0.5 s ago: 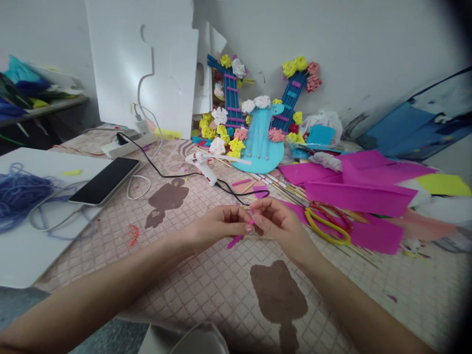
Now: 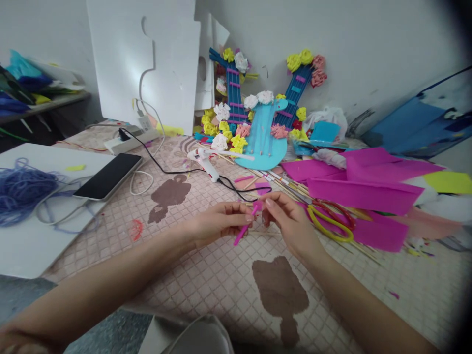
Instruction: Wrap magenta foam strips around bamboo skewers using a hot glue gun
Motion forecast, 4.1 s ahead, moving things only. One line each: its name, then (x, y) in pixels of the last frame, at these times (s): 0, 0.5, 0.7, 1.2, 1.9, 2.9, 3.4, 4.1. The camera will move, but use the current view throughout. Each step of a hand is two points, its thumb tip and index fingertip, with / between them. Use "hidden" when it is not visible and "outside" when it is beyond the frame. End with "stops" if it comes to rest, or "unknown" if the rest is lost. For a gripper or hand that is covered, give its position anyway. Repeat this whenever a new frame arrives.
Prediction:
magenta-wrapped short stick: (246, 224) (243, 211) (243, 209) (244, 201) (249, 208) (249, 213) (247, 220) (247, 221)
red and yellow scissors: (322, 214) (322, 214) (322, 214) (322, 214) (322, 214) (319, 213) (320, 213) (331, 223)
left hand: (257, 218)/(252, 221) (249, 203)/(242, 206) (247, 202)/(240, 204) (245, 201)/(243, 199) (245, 207)/(241, 200) (254, 218)/(252, 217) (256, 219)/(256, 218) (257, 217)/(257, 217)
right hand: (265, 201)/(261, 203) (251, 216)/(255, 219) (248, 223)/(253, 215) (254, 214)/(257, 209) (261, 214)/(257, 212) (313, 213)/(322, 211) (322, 220)/(334, 218) (328, 231)/(324, 218)

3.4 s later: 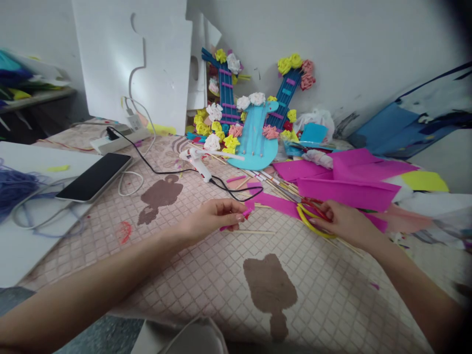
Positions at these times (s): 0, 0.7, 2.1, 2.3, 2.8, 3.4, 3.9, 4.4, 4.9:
red and yellow scissors: (308, 211) (318, 220) (291, 244) (291, 244) (292, 245) (298, 240) (296, 227) (292, 229) (276, 215)
left hand: (247, 218)/(246, 217) (247, 216)/(248, 216) (246, 211)/(245, 210) (246, 211)/(246, 210) (246, 211)/(245, 210) (245, 209)/(247, 210) (243, 209)/(247, 202) (240, 208)/(242, 202) (242, 208)/(237, 204)
right hand: (311, 218)/(322, 216) (315, 228)/(312, 215) (283, 254)/(286, 235) (284, 254)/(286, 237) (286, 252)/(287, 236) (288, 250)/(294, 244) (286, 234)/(290, 228) (282, 234)/(288, 229) (254, 225)/(264, 220)

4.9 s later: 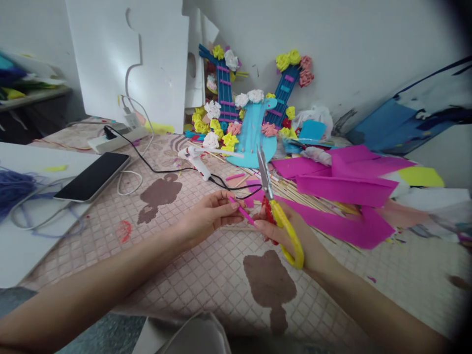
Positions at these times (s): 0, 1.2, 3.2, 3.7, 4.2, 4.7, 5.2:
magenta-wrapped short stick: (242, 210) (248, 222) (243, 213) stops
red and yellow scissors: (276, 211) (280, 213) (296, 202) (302, 210) (306, 214) stops
left hand: (241, 205)/(236, 202) (246, 224)/(248, 225) (245, 215)/(244, 217) (244, 216)/(246, 216) (247, 219)/(246, 219) (247, 218)/(246, 220) (246, 208)/(242, 216)
right hand: (254, 222)/(263, 217) (258, 222)/(268, 211) (292, 210)/(300, 198) (303, 213)/(304, 201) (253, 218)/(250, 215) (256, 210)/(255, 212) (251, 214)/(251, 213)

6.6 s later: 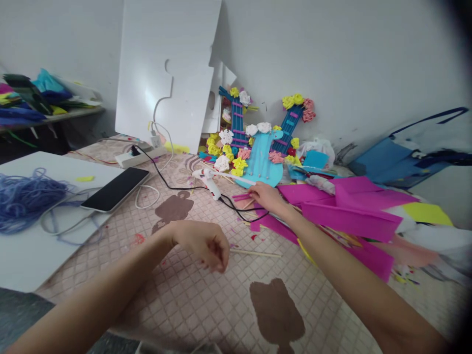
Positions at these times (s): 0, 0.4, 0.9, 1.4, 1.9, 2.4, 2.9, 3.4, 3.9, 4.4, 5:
red and yellow scissors: (308, 252) (308, 252) (308, 252) (308, 252) (308, 252) (308, 252) (308, 252) (322, 243) (329, 238) (322, 233) (319, 233)
long magenta foam strip: (288, 231) (288, 231) (288, 231) (288, 231) (288, 231) (288, 231) (288, 231) (296, 236) (303, 238) (325, 271) (308, 272)
left hand: (225, 276)/(225, 277) (234, 244)/(224, 254) (233, 213)/(227, 220) (241, 254)/(240, 252) (234, 242)/(234, 245) (237, 232)/(236, 235) (243, 229)/(248, 231) (280, 233)/(276, 234) (282, 231)/(279, 232) (270, 281)/(265, 282) (246, 240)/(242, 240)
right hand: (252, 194)/(248, 196) (264, 194)/(259, 197) (276, 229)/(265, 223) (287, 229)/(287, 231) (258, 200)/(254, 203) (266, 193)/(263, 195) (316, 221)/(321, 231) (308, 245)/(314, 232) (315, 237)/(328, 238) (315, 232)/(326, 231) (305, 226)/(305, 225)

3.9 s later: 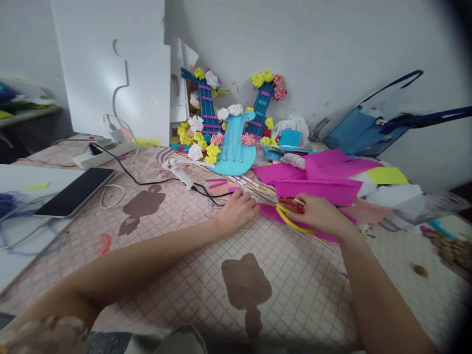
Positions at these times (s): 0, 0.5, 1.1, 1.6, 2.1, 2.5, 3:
long magenta foam strip: (273, 214) (287, 240) (274, 243) stops
short bare bamboo stick: hidden hidden (279, 201) (247, 239) (241, 223) (202, 239) (206, 246)
left hand: (254, 211)/(251, 212) (237, 257)/(234, 259) (217, 224)/(215, 225) (212, 221)/(214, 221) (201, 230)/(204, 232) (195, 229)/(198, 230) (194, 230)/(197, 231)
right hand: (284, 211)/(297, 210) (286, 207)/(297, 205) (273, 203)/(274, 202) (243, 241)/(242, 239) (240, 228)/(239, 224) (210, 240)/(198, 240) (212, 245)/(209, 251)

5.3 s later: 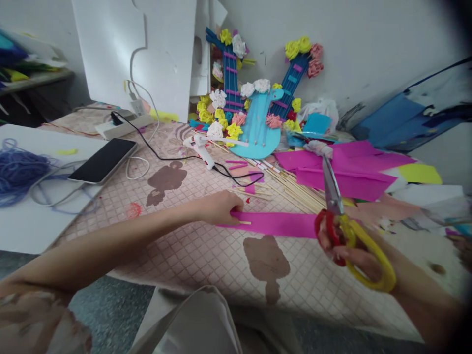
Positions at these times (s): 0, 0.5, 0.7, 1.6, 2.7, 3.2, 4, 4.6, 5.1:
red and yellow scissors: (341, 229) (296, 284) (292, 283) (276, 280) (275, 283) (275, 282) (270, 283) stops
long magenta foam strip: (288, 224) (291, 220) (287, 216) (285, 220) (283, 219) (283, 220) (279, 220) stops
short bare bamboo stick: (240, 222) (229, 220) (229, 220) (228, 226) (228, 224) (228, 224) (224, 228) stops
left hand: (241, 223)/(233, 220) (238, 227)/(236, 225) (240, 227)/(236, 225) (239, 232)/(237, 231) (238, 229)/(235, 229) (238, 228)/(235, 228) (234, 231)/(232, 231) stops
right hand: (330, 239)/(326, 234) (306, 292)/(269, 306) unknown

